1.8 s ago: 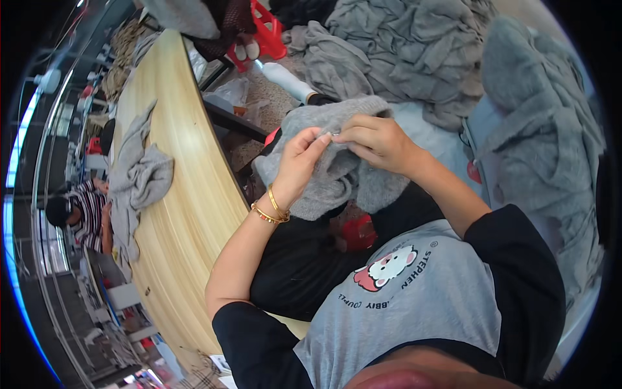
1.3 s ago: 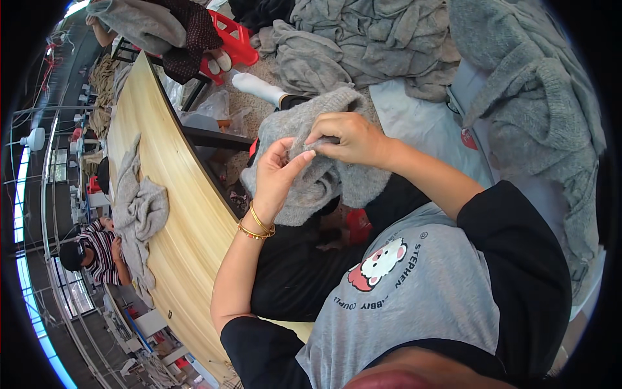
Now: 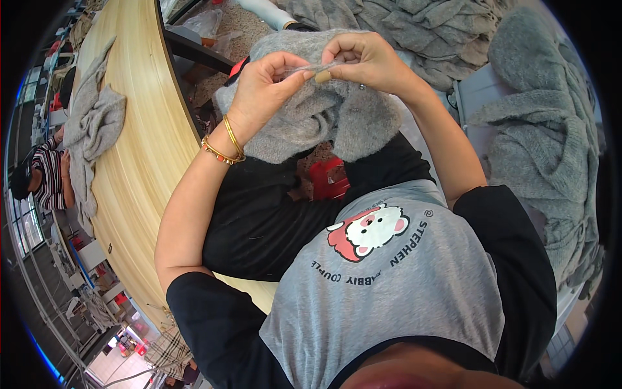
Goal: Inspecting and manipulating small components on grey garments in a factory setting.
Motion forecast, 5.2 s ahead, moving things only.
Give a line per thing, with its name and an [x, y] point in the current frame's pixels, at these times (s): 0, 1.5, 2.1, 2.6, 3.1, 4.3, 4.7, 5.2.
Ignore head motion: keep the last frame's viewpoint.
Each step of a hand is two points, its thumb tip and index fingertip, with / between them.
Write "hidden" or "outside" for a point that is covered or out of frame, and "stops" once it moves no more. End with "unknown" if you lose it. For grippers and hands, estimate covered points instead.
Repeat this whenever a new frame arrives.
left hand: [308, 74]/[308, 68] [305, 78]/[307, 70] [303, 79]/[311, 69] [304, 70]/[307, 55] [318, 83]/[318, 72] [337, 79]/[334, 71] [336, 74]/[331, 71] [334, 74]/[326, 71]
right hand: [329, 73]/[326, 67] [331, 82]/[322, 68] [336, 77]/[329, 64] [337, 68]/[331, 58] [346, 77]/[341, 73] [351, 86]/[344, 70] [348, 78]/[346, 64] [349, 76]/[345, 63]

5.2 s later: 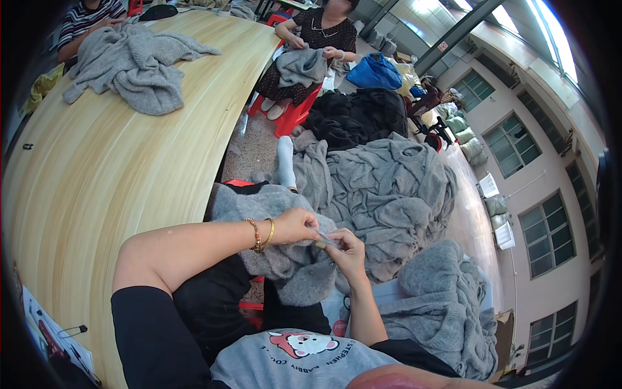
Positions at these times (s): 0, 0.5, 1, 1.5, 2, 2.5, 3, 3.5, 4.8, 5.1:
grey fuzzy knit garment: [284, 247] [284, 248] [281, 251] [296, 250] [304, 253] stops
left hand: [320, 240]/[313, 236] [319, 238]/[319, 234] [317, 244]/[314, 239] [317, 231]/[319, 226] [310, 237]/[318, 233] [311, 237]/[323, 234] [307, 238]/[320, 236] [317, 226]/[318, 227] stops
right hand: [324, 247]/[328, 238] [323, 246]/[327, 238] [319, 250]/[323, 241] [323, 244]/[329, 237] [323, 250]/[328, 244] [322, 249]/[329, 241] [317, 252]/[324, 245] [326, 243]/[332, 233] [317, 248]/[315, 245] [322, 253]/[325, 242]

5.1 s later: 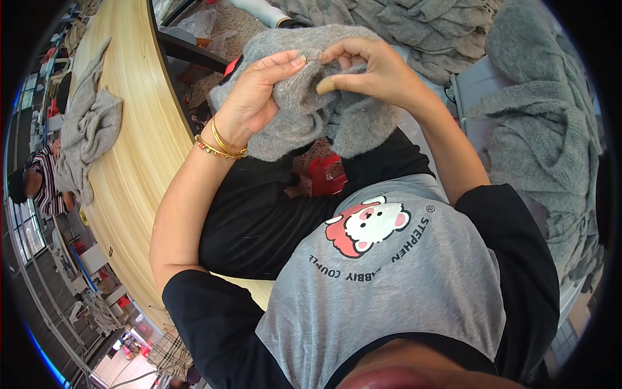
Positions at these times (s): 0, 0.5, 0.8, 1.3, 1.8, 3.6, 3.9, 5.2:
grey fuzzy knit garment: [309, 97] [317, 94] [317, 93] [307, 101] [307, 106] [294, 112] [307, 109] [319, 90]
left hand: [297, 59]/[309, 56] [278, 51]/[293, 45] [280, 49]/[294, 42] [298, 58]/[308, 47] [308, 68]/[318, 60] [315, 86]/[308, 76] [318, 83]/[308, 73] [333, 67]/[326, 56]
right hand: [334, 79]/[327, 62] [379, 60]/[369, 50] [384, 53]/[367, 32] [331, 79]/[321, 70] [339, 77]/[333, 71] [342, 78]/[337, 69] [335, 71]/[330, 60] [336, 66]/[336, 59]

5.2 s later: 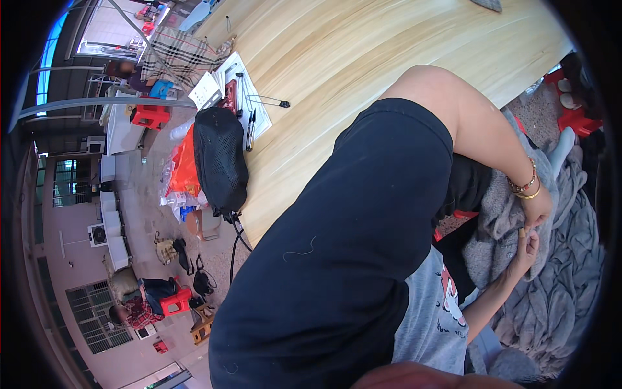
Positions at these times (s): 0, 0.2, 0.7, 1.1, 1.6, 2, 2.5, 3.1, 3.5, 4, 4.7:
grey fuzzy knit garment: [505, 214] [504, 215] [508, 214] [517, 222] [519, 224] [522, 225] [522, 227] [518, 222] [516, 218] [515, 219] [508, 218]
left hand: [524, 231]/[530, 224] [523, 232]/[529, 224] [533, 237]/[537, 229] [537, 231]/[541, 225] [542, 233]/[546, 229] [545, 236]/[552, 234] [548, 234]/[557, 236] [544, 230]/[549, 228] [544, 229]/[545, 229] [543, 234]/[541, 230] [540, 236]/[543, 228]
right hand: [522, 232]/[527, 232] [522, 231]/[526, 232] [529, 241]/[534, 238] [529, 242]/[539, 238] [534, 244]/[544, 241] [539, 249]/[548, 251] [540, 254]/[547, 254] [537, 248]/[547, 248] [537, 247]/[546, 245] [537, 244]/[545, 242] [533, 240]/[540, 237]

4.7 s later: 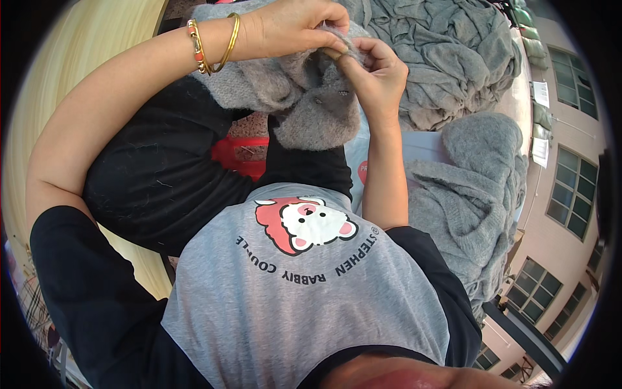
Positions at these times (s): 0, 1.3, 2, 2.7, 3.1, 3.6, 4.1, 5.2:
grey fuzzy knit garment: [285, 76] [303, 70] [304, 76] [301, 67] [299, 74] [296, 77] stops
left hand: [339, 46]/[332, 36] [349, 47]/[355, 36] [351, 49]/[351, 40] [332, 35]/[347, 28] [319, 45]/[337, 40] [329, 55]/[341, 45] [335, 54]/[338, 43] [335, 54]/[331, 47]
right hand: [342, 56]/[346, 44] [352, 54]/[365, 39] [351, 52]/[354, 39] [349, 51]/[362, 42] [338, 63]/[347, 53] stops

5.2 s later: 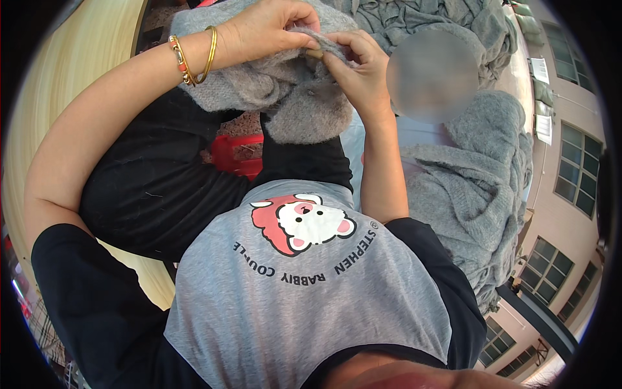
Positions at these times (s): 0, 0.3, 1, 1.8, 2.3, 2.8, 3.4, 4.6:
left hand: [315, 43]/[311, 37] [310, 42]/[308, 37] [315, 43]/[323, 34] [312, 43]/[322, 34] [320, 52]/[328, 39] [318, 46]/[319, 37] [317, 39]/[318, 28] [314, 30]/[322, 18]
right hand: [327, 53]/[330, 37] [328, 52]/[330, 40] [338, 46]/[339, 33] [327, 52]/[332, 41] [328, 50]/[329, 43] [328, 53]/[333, 44] [326, 49]/[330, 33] [335, 43]/[343, 20]

